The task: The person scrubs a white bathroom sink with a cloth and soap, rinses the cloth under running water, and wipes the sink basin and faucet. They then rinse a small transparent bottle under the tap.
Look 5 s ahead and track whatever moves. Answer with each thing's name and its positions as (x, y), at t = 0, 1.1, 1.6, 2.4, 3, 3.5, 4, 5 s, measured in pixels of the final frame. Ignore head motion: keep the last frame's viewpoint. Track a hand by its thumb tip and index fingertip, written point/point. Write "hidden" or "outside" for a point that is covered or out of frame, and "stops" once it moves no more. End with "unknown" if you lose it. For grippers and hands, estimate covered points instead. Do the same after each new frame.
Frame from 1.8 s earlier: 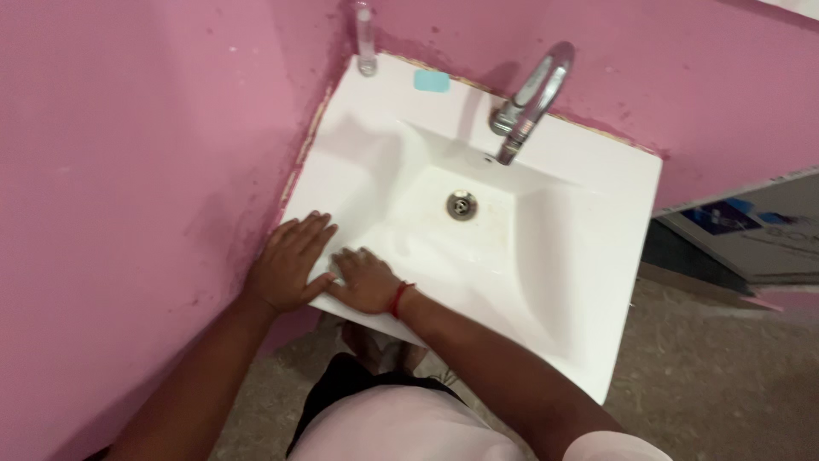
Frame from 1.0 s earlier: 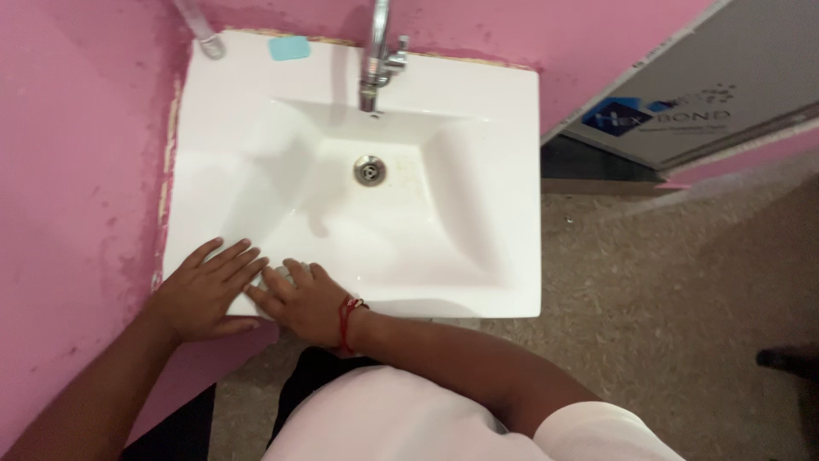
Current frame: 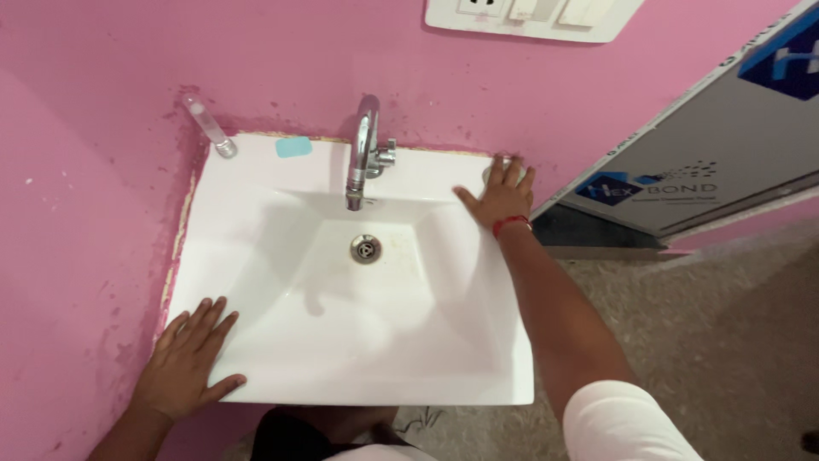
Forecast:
grey-green cloth: (507, 173) (433, 166) (404, 175) (405, 186) (400, 163) (395, 175) (401, 183) (483, 255)
right hand: (457, 191)/(501, 158) (408, 194)/(430, 153) (391, 203)/(408, 160) (402, 195)/(396, 172) (396, 165)/(395, 161) (395, 179)/(395, 173) (411, 193)/(405, 182) (468, 274)/(486, 242)

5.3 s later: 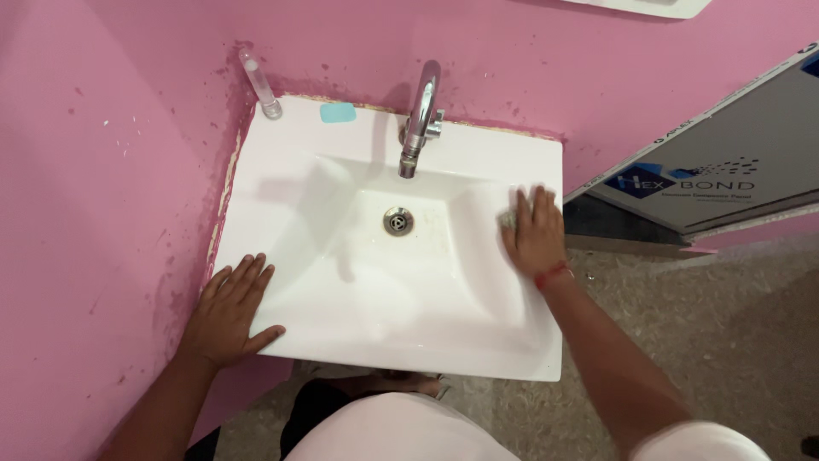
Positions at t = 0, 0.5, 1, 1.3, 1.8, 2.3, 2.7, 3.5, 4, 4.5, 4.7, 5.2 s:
grey-green cloth: (514, 220) (485, 284) (524, 239) (500, 231) (507, 171) (548, 174) (417, 166) (407, 188) (434, 166) (417, 173) (417, 164) (423, 166)
right hand: (506, 226)/(523, 192) (487, 307)/(478, 297) (507, 245)/(516, 212) (490, 243)/(497, 210) (481, 172)/(513, 145) (526, 177)/(562, 154) (406, 180)/(415, 163) (409, 196)/(407, 171) (460, 153)/(428, 119) (410, 160)/(404, 143) (392, 154)/(401, 141) (401, 162)/(405, 149)

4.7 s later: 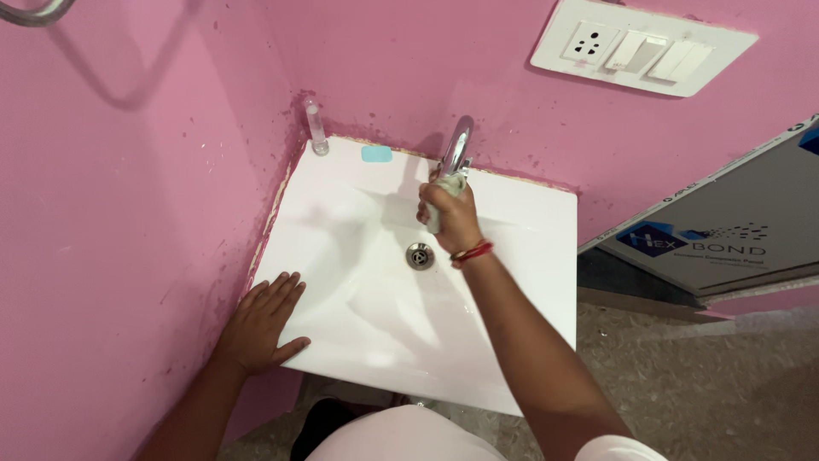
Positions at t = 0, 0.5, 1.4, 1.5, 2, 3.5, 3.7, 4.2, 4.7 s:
grey-green cloth: (443, 199) (448, 200) (450, 204) (456, 207) (443, 193) (454, 206) (443, 201) (446, 206) (449, 255)
right hand: (422, 188)/(431, 178) (429, 195)/(434, 184) (435, 194)/(433, 187) (441, 199)/(434, 188) (423, 180)/(433, 183) (439, 204)/(433, 188) (424, 196)/(430, 187) (428, 200)/(428, 189) (440, 254)/(433, 231)

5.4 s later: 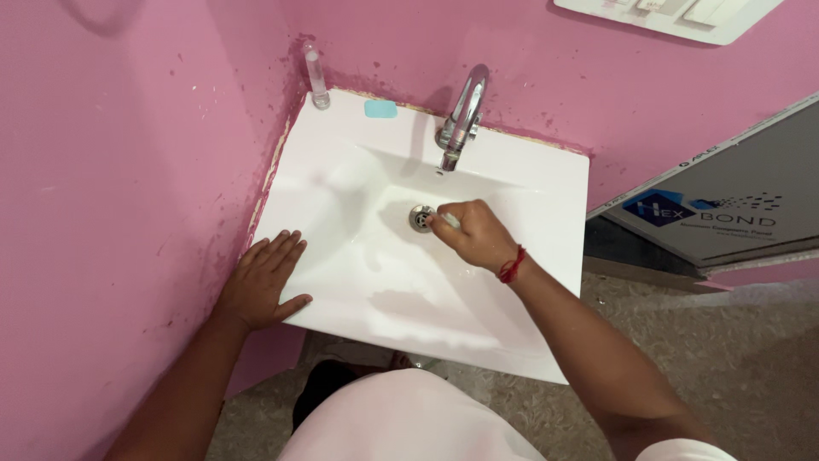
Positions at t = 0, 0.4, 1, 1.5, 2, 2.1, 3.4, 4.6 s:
grey-green cloth: (449, 222) (491, 217) (499, 167) (500, 147) stops
left hand: (309, 296)/(302, 240) (310, 294)/(302, 240) (309, 296)/(301, 240) (309, 296)/(301, 240) (306, 299)/(298, 243) (306, 298)/(299, 242) (397, 252)/(393, 229) (365, 176)/(377, 171)
right hand: (431, 217)/(439, 232) (460, 211)/(466, 219) (490, 184)/(494, 159) (503, 149)/(509, 130) (414, 178)/(413, 177) (450, 161)/(451, 156) (411, 187)/(406, 191) (399, 165)/(384, 165)

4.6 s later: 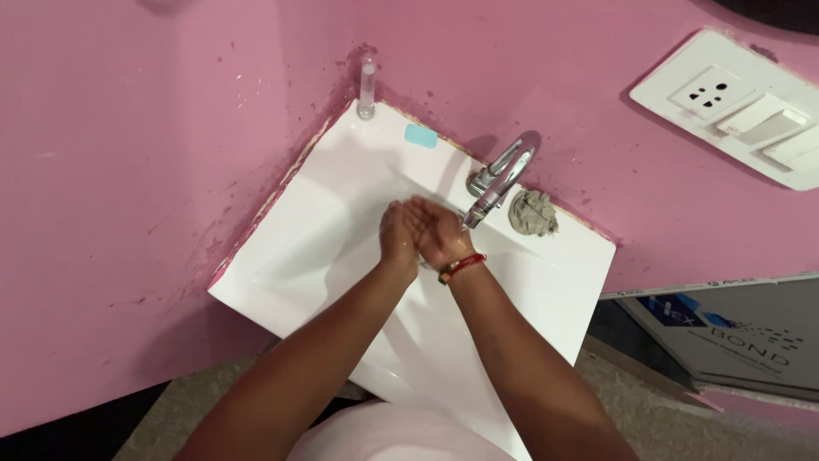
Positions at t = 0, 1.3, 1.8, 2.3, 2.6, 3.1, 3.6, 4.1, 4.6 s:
small transparent bottle: (367, 87) (367, 87) (376, 73) (368, 136) (388, 249) (386, 326) (421, 340) (448, 324) (447, 309)
left hand: (394, 203)/(406, 200) (390, 120)/(361, 92) (386, 82)/(368, 60) (357, 119)/(348, 122) (370, 233)/(378, 238) (414, 306)/(441, 282) (458, 298)/(466, 302) (481, 276)/(485, 270) (448, 285)/(452, 263)
right hand: (431, 202)/(415, 198) (445, 251)/(435, 252) (507, 206)/(510, 194) (527, 188)/(532, 187) (403, 301)/(416, 258) (367, 323)/(373, 323) (400, 325)/(401, 324) (419, 323)/(432, 331) (421, 308)/(434, 324)

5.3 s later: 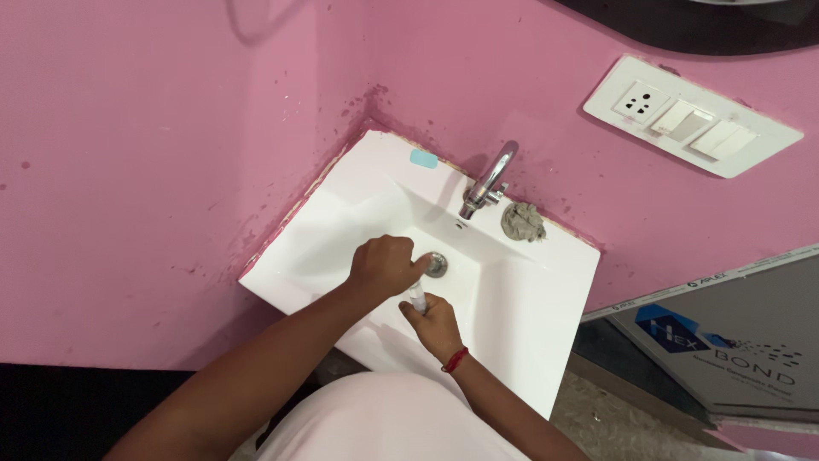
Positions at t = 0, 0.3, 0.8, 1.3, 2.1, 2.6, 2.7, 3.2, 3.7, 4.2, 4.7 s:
small transparent bottle: (417, 298) (416, 257) (377, 107) (383, 94) (438, 266) (442, 253) (444, 252) (441, 240) (435, 246) (432, 247) (437, 250)
chrome tap handle: (499, 193) (499, 193) (499, 193) (499, 193) (499, 193) (499, 193) (499, 193) (496, 196) (483, 202) (485, 200) (495, 196)
left hand: (430, 261)/(401, 267) (385, 237)/(365, 253) (347, 249)/(332, 262) (339, 253)/(328, 267) (352, 270)/(361, 273) (462, 250)/(451, 240) (464, 247)/(455, 235) (458, 241)/(448, 229) (448, 252)/(439, 235) (439, 262)/(426, 247) (448, 259)/(441, 239)
right hand: (403, 304)/(411, 320) (411, 267)/(418, 279) (384, 114)/(394, 114) (397, 90)/(402, 82) (427, 283)/(431, 260) (444, 263)/(443, 250) (453, 257)/(452, 247) (499, 196)/(498, 189) (485, 211)/(484, 207) (487, 208)/(487, 205) (497, 186)/(498, 186)

